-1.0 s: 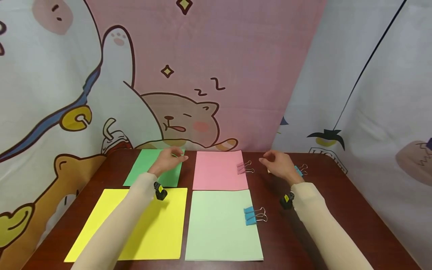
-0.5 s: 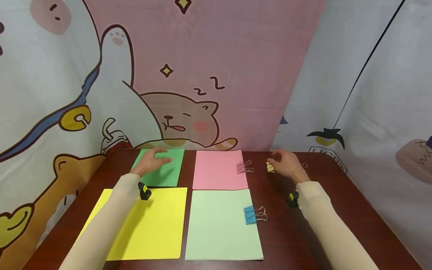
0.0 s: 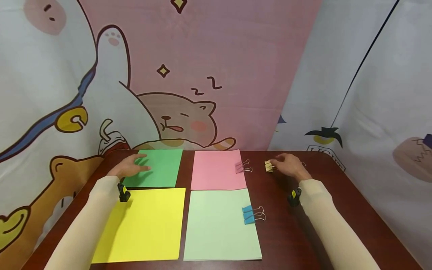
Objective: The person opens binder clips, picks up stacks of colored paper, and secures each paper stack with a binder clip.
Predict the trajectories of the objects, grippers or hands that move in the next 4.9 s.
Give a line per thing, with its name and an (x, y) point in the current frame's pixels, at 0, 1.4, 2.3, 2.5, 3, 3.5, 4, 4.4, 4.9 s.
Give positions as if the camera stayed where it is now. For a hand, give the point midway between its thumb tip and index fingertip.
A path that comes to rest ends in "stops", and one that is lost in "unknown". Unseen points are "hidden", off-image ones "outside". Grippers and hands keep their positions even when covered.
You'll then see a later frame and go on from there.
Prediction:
green paper stack: (153, 168) (153, 168) (153, 168) (153, 168) (153, 168) (154, 167) (154, 167) (155, 165) (154, 159)
left hand: (153, 162) (148, 168) (149, 167) (148, 167) (141, 170) (140, 170) (141, 172) (142, 169) (144, 162)

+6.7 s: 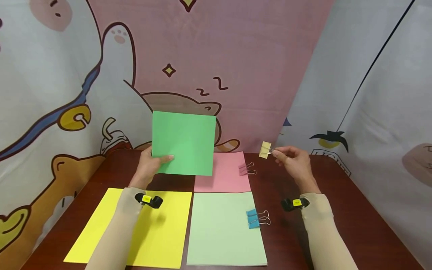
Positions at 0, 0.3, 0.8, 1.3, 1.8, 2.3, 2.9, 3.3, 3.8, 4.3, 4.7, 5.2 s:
green paper stack: (184, 143) (187, 142) (195, 141) (200, 142) (204, 143) (207, 145) (206, 145) (205, 145) (204, 145) (202, 145) (198, 144) (186, 143)
yellow binder clip: (265, 150) (260, 148) (247, 146) (240, 145) (238, 147) (235, 148) (235, 148) (233, 148) (232, 148) (231, 147) (226, 146) (213, 143)
left hand: (173, 151) (176, 150) (185, 149) (190, 149) (193, 151) (197, 153) (196, 153) (194, 152) (193, 151) (191, 151) (187, 151) (176, 150)
right hand: (279, 151) (274, 148) (261, 147) (254, 145) (252, 148) (249, 149) (247, 147) (246, 148) (244, 148) (243, 148) (252, 146) (264, 143)

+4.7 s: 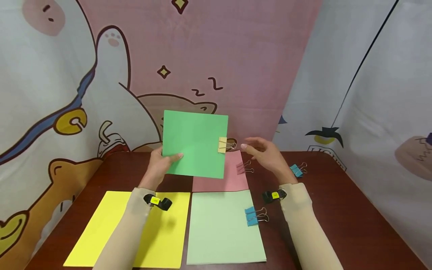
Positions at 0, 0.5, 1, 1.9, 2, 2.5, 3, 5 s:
green paper stack: (194, 144) (180, 144) (169, 148) (157, 160) (157, 160) (157, 165) stops
yellow binder clip: (223, 145) (209, 142) (194, 147) (180, 160) (180, 161) (178, 163) stops
left hand: (184, 151) (173, 151) (158, 155) (143, 165) (143, 166) (142, 170) (142, 170) unknown
right hand: (248, 144) (260, 141) (281, 140) (306, 157) (308, 158) (310, 163) stops

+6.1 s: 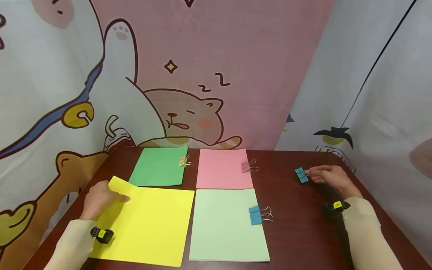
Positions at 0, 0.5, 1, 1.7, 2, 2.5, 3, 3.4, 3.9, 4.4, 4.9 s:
yellow paper stack: (140, 224) (139, 221) (135, 213) (137, 196) (143, 188) (160, 177) (170, 173) (174, 170) (182, 169) (186, 170) (188, 169)
blue binder clip: (302, 175) (303, 172) (302, 171) (299, 167) (296, 164) (290, 161) (282, 156) (269, 154) (258, 153) (250, 155) (243, 159)
left hand: (123, 193) (122, 190) (116, 184) (115, 169) (119, 164) (134, 153) (144, 149) (149, 147) (156, 145) (160, 145) (162, 146)
right hand: (314, 169) (317, 168) (317, 167) (315, 164) (312, 161) (306, 157) (297, 153) (285, 150) (273, 149) (265, 152) (258, 156)

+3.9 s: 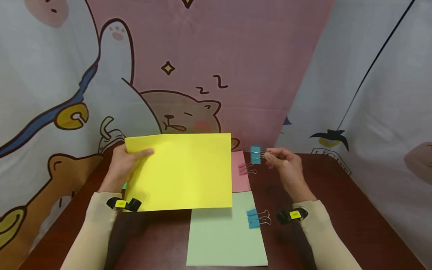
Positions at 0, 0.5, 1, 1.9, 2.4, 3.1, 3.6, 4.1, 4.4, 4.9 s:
yellow paper stack: (179, 172) (183, 172) (185, 171) (188, 172) (189, 178) (159, 193) (134, 214) (125, 227) (124, 228) (122, 229)
blue binder clip: (256, 155) (248, 157) (241, 162) (236, 163) (236, 167) (207, 184) (186, 206) (175, 218) (174, 219) (172, 221)
left hand: (153, 148) (157, 148) (159, 148) (159, 150) (156, 154) (131, 167) (110, 185) (104, 198) (100, 207) (96, 207)
right hand: (271, 152) (264, 154) (256, 158) (250, 161) (248, 165) (221, 185) (199, 207) (190, 220) (188, 221) (186, 222)

